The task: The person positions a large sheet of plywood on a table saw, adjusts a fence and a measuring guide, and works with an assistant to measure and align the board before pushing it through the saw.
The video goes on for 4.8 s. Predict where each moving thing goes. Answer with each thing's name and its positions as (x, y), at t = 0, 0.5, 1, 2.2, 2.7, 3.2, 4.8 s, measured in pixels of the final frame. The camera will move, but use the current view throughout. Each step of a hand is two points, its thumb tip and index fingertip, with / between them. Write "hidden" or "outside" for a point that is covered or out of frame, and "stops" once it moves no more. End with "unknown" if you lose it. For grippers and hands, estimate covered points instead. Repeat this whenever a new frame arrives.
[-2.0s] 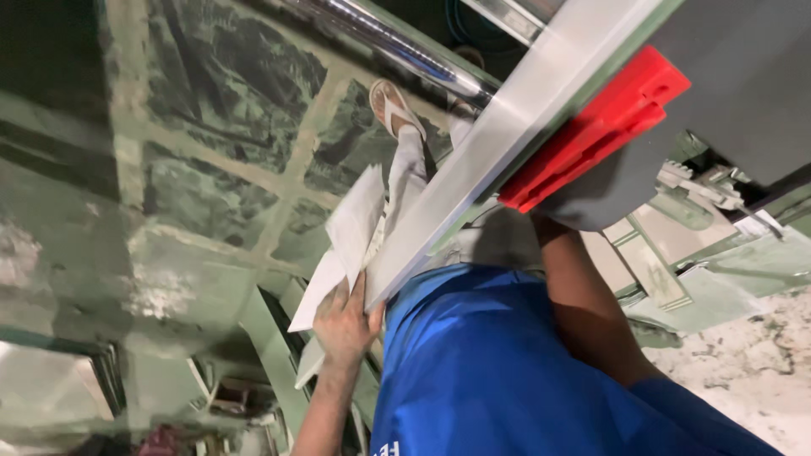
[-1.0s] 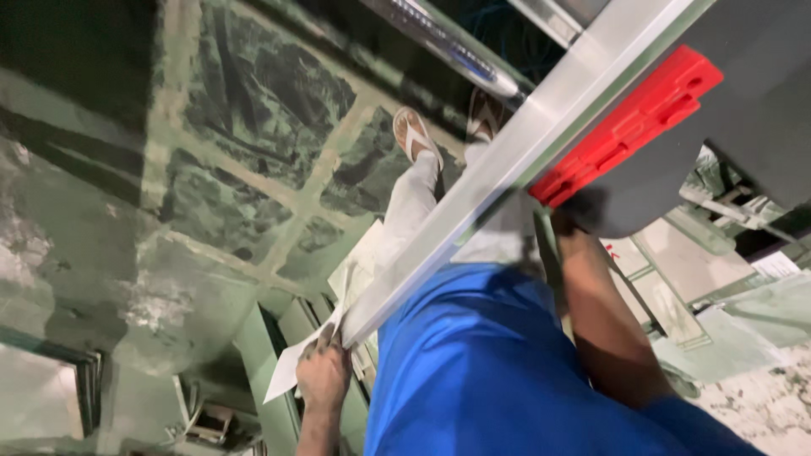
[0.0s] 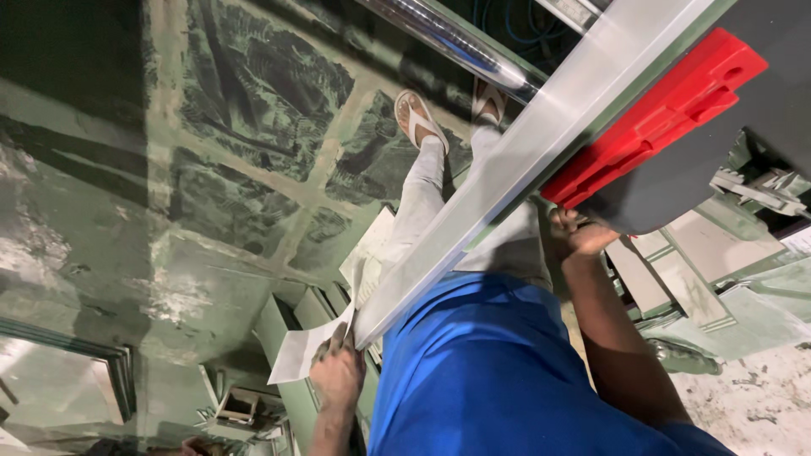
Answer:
white printed label sheet: (312, 345) (307, 336) (305, 360) (338, 276) (316, 275) (302, 287) (313, 317)
aluminium saw fence with red clamp: (517, 155) (511, 153) (509, 136) (471, 192) stops
air blow gun with blue hose: hidden hidden hidden outside (584, 451) (628, 443) (516, 390)
white pen: hidden hidden hidden (304, 358) (268, 330) hidden (298, 357)
left hand: (359, 348)/(348, 328) (360, 346)/(347, 330) (364, 341)/(343, 344) (343, 309)/(333, 295) (320, 296)/(313, 288) (304, 298)/(299, 290) (309, 319)/(311, 313)
right hand: (620, 201)/(585, 198) (613, 144)/(583, 143) (626, 108)/(601, 103) outside (597, 421)/(596, 426) (612, 408)/(640, 422) (517, 351)/(543, 357)

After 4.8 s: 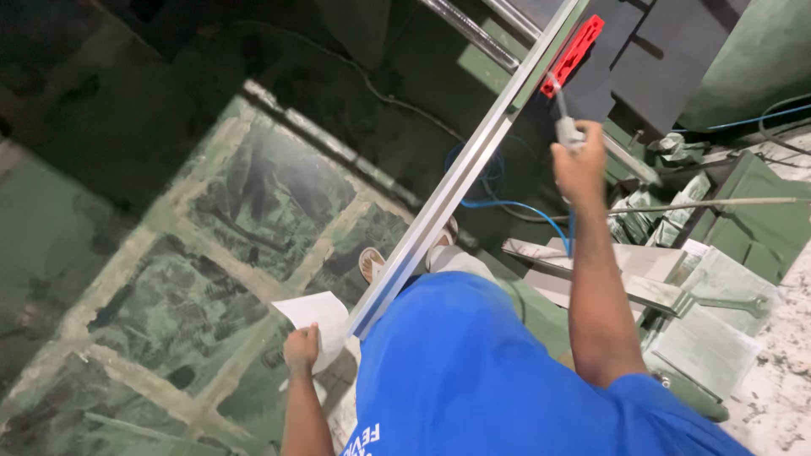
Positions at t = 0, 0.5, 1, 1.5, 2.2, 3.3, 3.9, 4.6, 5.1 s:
white printed label sheet: (318, 322) (309, 293) (363, 219) (296, 273) (291, 412) outside outside outside outside
air blow gun with blue hose: (568, 129) (633, 172) (707, 220) (694, 160) (639, 140) hidden hidden hidden hidden
white pen: (284, 384) (268, 354) (307, 280) (250, 342) hidden hidden hidden hidden hidden
left hand: (318, 317)/(313, 325) (312, 298)/(306, 308) (358, 249)/(356, 249) (302, 288)/(291, 292) (299, 418)/(299, 430) outside outside outside outside
right hand: (556, 147)/(574, 127) (618, 229)/(625, 205) (655, 263)/(671, 233) (683, 170)/(696, 161) (543, 155)/(565, 152) (392, 185)/(402, 176) outside outside outside

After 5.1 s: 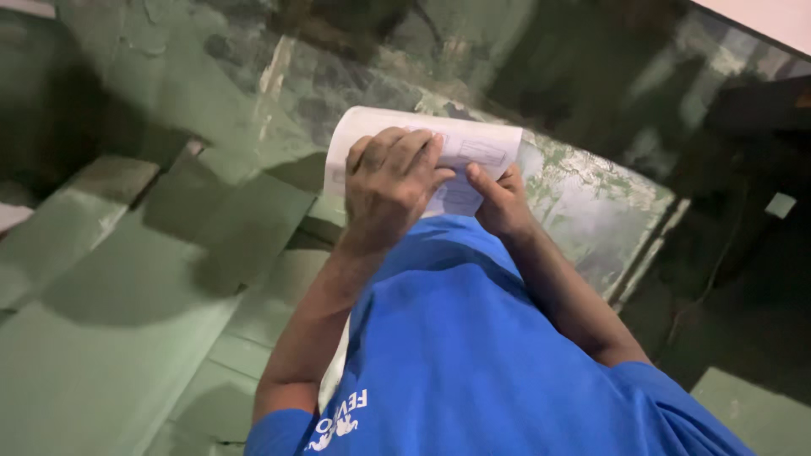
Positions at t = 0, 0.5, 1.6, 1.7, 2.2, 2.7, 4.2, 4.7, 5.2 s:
white printed label sheet: (428, 155) outside outside (689, 63) (561, 175) (603, 109) (578, 102) (536, 127) (439, 172)
large plywood sheet with red print: (767, 18) (767, 18) (767, 18) (767, 18) (767, 18) (767, 18) (767, 18) (767, 18) outside
left hand: (449, 174)/(438, 138) outside outside outside outside outside outside outside outside
right hand: (470, 170)/(458, 149) (508, 34)/(497, 26) (594, 27)/(594, 25) (629, 87)/(641, 88) (586, 187)/(564, 193) (622, 115)/(607, 122) (604, 108)/(588, 112) (548, 140)/(545, 149) (463, 176)/(457, 188)

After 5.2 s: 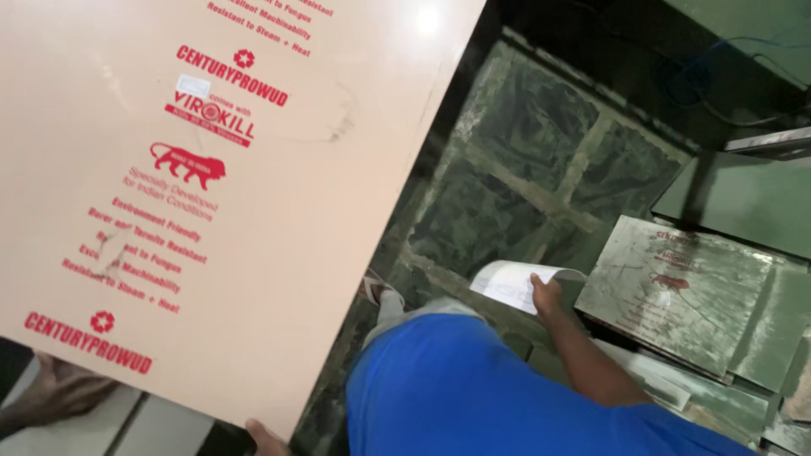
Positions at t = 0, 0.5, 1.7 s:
white printed label sheet: (522, 285) (524, 364) (240, 420)
large plywood sheet with red print: (222, 95) (211, 112) (245, 110)
left hand: (244, 408)/(250, 402) (242, 412)/(268, 400) (182, 388)/(214, 392)
right hand: (531, 267)/(534, 268) (539, 368)/(548, 351) (293, 391)/(300, 380)

